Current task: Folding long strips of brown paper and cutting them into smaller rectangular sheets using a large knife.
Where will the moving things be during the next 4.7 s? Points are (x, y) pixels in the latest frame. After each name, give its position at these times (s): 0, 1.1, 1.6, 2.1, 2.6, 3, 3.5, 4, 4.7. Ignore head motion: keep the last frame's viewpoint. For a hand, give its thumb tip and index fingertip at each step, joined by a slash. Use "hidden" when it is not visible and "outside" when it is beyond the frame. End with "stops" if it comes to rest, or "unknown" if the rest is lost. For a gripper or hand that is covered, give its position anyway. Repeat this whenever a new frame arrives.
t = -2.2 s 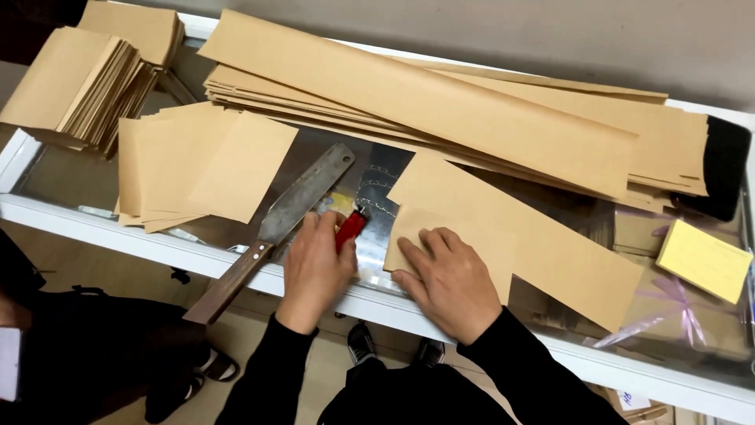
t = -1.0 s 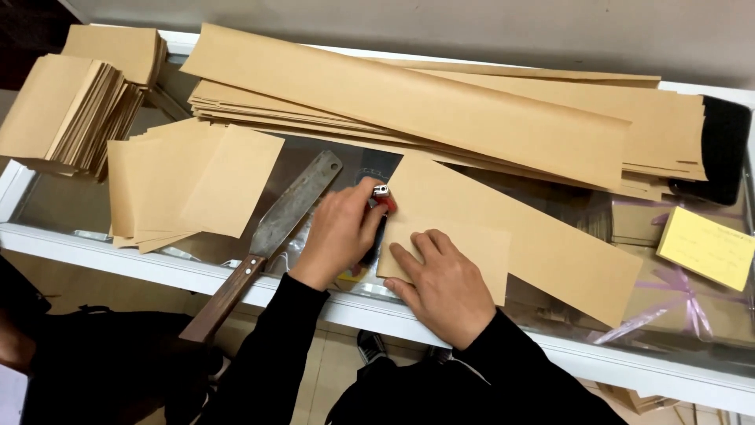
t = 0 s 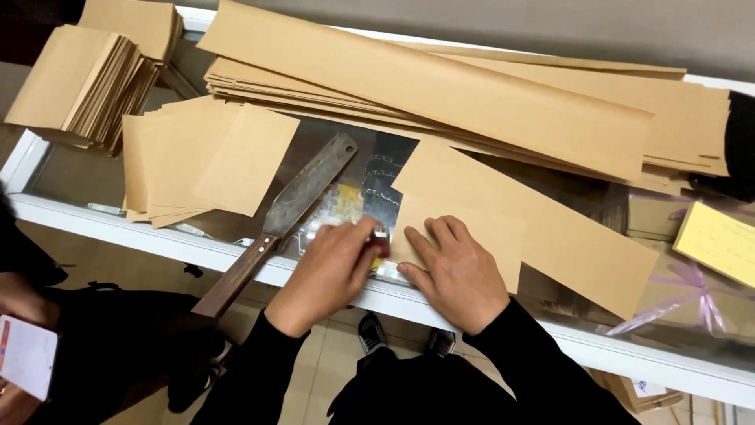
red lighter: (379, 242) (352, 233) (343, 221) stops
large knife with wooden handle: (277, 222) (277, 222) (277, 222) (277, 222) (279, 225) (328, 248) (333, 251) (336, 251) (383, 236)
folded brown paper sheet: (458, 242) (463, 242) (444, 270) (410, 273) (493, 226) (515, 225) (518, 233) (511, 234) (468, 254)
left hand: (380, 254)/(384, 241) (352, 247)/(345, 208) (397, 240)/(403, 236) (323, 238)/(321, 224) (289, 244)/(265, 208) (334, 274)/(313, 234) (341, 275)/(320, 236) (344, 275)/(322, 238) (392, 259)/(368, 219)
right hand: (402, 266)/(408, 234) (449, 251)/(461, 202) (453, 258)/(449, 234) (421, 280)/(419, 277) (499, 228)/(485, 233) (523, 225)/(508, 225) (525, 232)/(513, 228) (518, 238)/(506, 232) (474, 259)/(463, 259)

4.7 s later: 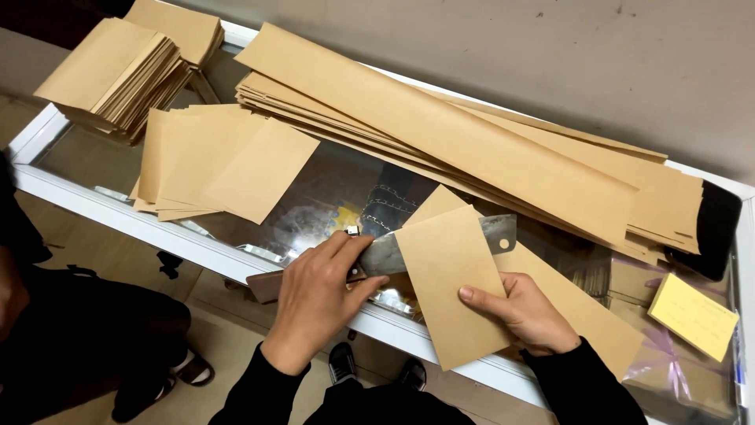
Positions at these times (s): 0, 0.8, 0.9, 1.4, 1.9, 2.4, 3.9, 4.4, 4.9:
large knife with wooden handle: (381, 257) (343, 269) (364, 264) (353, 259) (382, 264) (350, 258) (313, 201) stops
folded brown paper sheet: (457, 287) (469, 287) (461, 286) (473, 290) (455, 296) (468, 298) (449, 278) (407, 229) (214, 165)
left hand: (386, 280)/(369, 239) (355, 291)/(339, 254) (370, 290)/(356, 252) (360, 285)/(344, 243) (387, 285)/(371, 247) (351, 282)/(337, 243) (327, 220)/(298, 198) (356, 259)/(325, 212) (189, 197)/(144, 161)
right hand: (463, 292)/(451, 291) (471, 293)/(465, 294) (466, 293)/(460, 297) (477, 295)/(468, 295) (460, 299)/(450, 302) (468, 301)/(464, 306) (462, 275)/(442, 288) (420, 233)/(404, 234) (382, 251)/(362, 246)

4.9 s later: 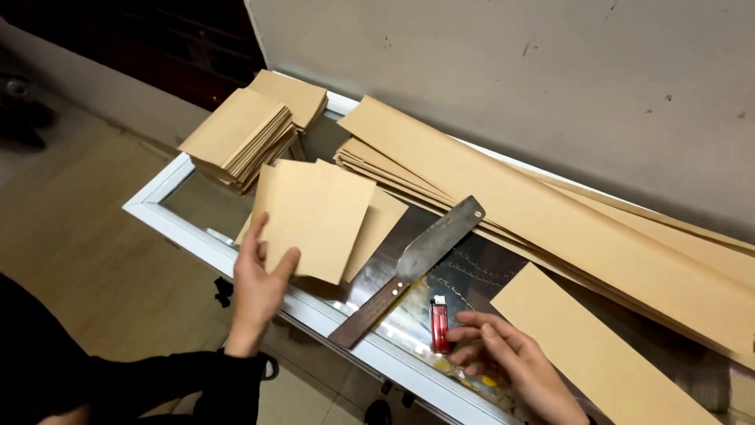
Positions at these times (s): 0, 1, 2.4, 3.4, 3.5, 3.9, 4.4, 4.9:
long brown paper strip: (596, 360) (614, 370) (499, 307) (538, 358) (539, 358) (543, 359) stops
left hand: (299, 252)/(265, 215) (398, 325)/(397, 289) (444, 285)/(436, 316) (607, 424)/(586, 354) (608, 424)/(586, 355) (527, 367)/(528, 317) (523, 363)/(520, 319) (522, 363)/(521, 320)
right hand: (481, 330)/(455, 319) (576, 364)/(619, 322) (614, 394)/(616, 388) (616, 363)/(596, 386) (607, 366)/(599, 389) (602, 374)/(610, 395) (606, 376)/(611, 395) (608, 377)/(611, 394)

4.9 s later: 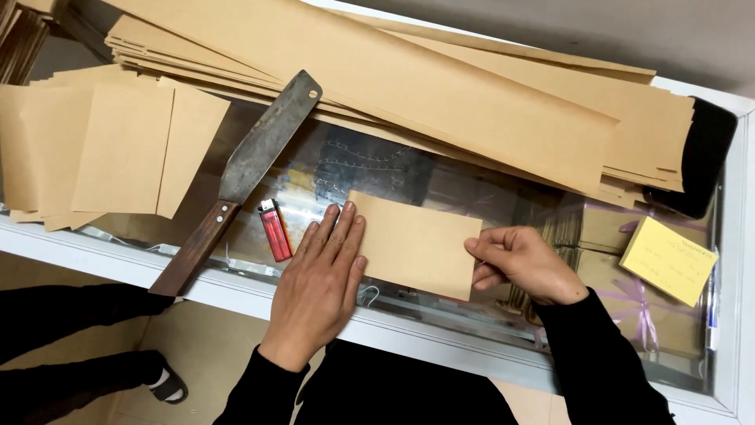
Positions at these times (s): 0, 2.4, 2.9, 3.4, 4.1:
long brown paper strip: (412, 244) hidden hidden (499, 279) (462, 278)

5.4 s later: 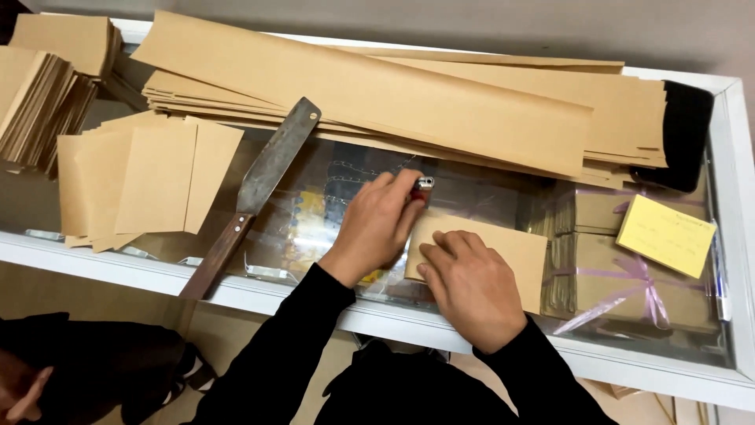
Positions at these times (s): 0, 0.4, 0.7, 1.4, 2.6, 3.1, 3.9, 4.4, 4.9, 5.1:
red lighter: (420, 187) (412, 236) (400, 273) (416, 207) (364, 259) (345, 258) (338, 249) stops
large knife with wooden handle: (251, 199) (251, 199) (251, 199) (251, 199) (251, 199) (251, 199) (251, 199) (247, 213) (322, 259) (323, 260)
long brown paper strip: (478, 259) (478, 258) (477, 260) (477, 260) (477, 260) (489, 266) (448, 272) (481, 256) (519, 241) (521, 239)
left hand: (419, 202)/(421, 186) (411, 251)/(412, 235) (400, 285)/(405, 265) (417, 225)/(417, 209) (371, 282)/(370, 239) (349, 270)/(331, 227) (311, 256)/(304, 235) (256, 236)/(225, 202) (319, 293)/(301, 267) (321, 293)/(303, 267)
right hand: (422, 267)/(425, 251) (426, 266)/(425, 254) (427, 266)/(425, 254) (433, 269)/(426, 250) (466, 258)/(469, 225) (495, 262)/(514, 234) (458, 287)/(452, 286) (493, 264)/(482, 271) (530, 246)/(516, 255) (532, 244)/(517, 255)

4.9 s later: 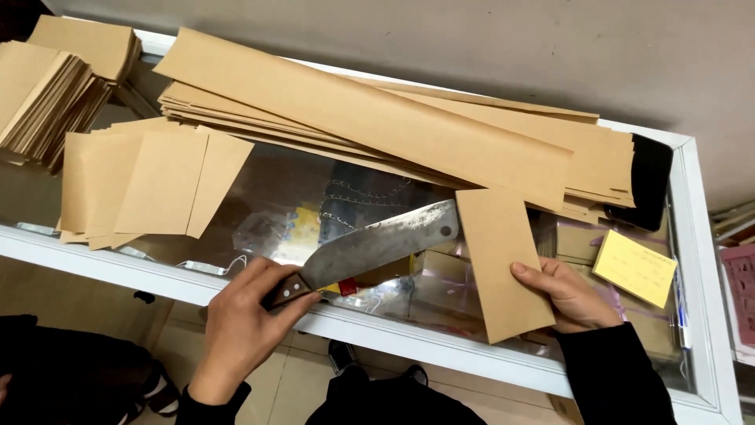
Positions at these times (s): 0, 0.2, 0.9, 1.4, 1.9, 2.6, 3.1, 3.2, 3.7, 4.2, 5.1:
large knife with wooden handle: (323, 267) (324, 268) (379, 263) (393, 256) (346, 269) (381, 272) (357, 277) (377, 276) (369, 271) (383, 277) (279, 234)
long brown paper strip: (505, 263) (506, 262) (471, 269) (464, 282) (477, 280) (457, 289) (474, 287) (462, 290) (465, 297) (458, 302) (463, 310)
left hand: (318, 299)/(301, 273) (319, 299)/(303, 274) (371, 290)/(352, 262) (385, 280)/(366, 255) (340, 296)/(323, 267) (372, 295)/(351, 267) (349, 303)/(332, 275) (367, 302)/(349, 273) (355, 298)/(339, 266) (380, 301)/(362, 270) (280, 270)/(252, 244)
right hand: (515, 269)/(501, 277) (516, 267)/(502, 277) (482, 279)/(478, 283) (475, 288)/(466, 291) (486, 287)/(478, 292) (466, 296)/(458, 299) (483, 294)/(473, 296) (473, 297)/(464, 299) (477, 304)/(466, 303) (472, 311)/(459, 309) (473, 319)/(462, 319)

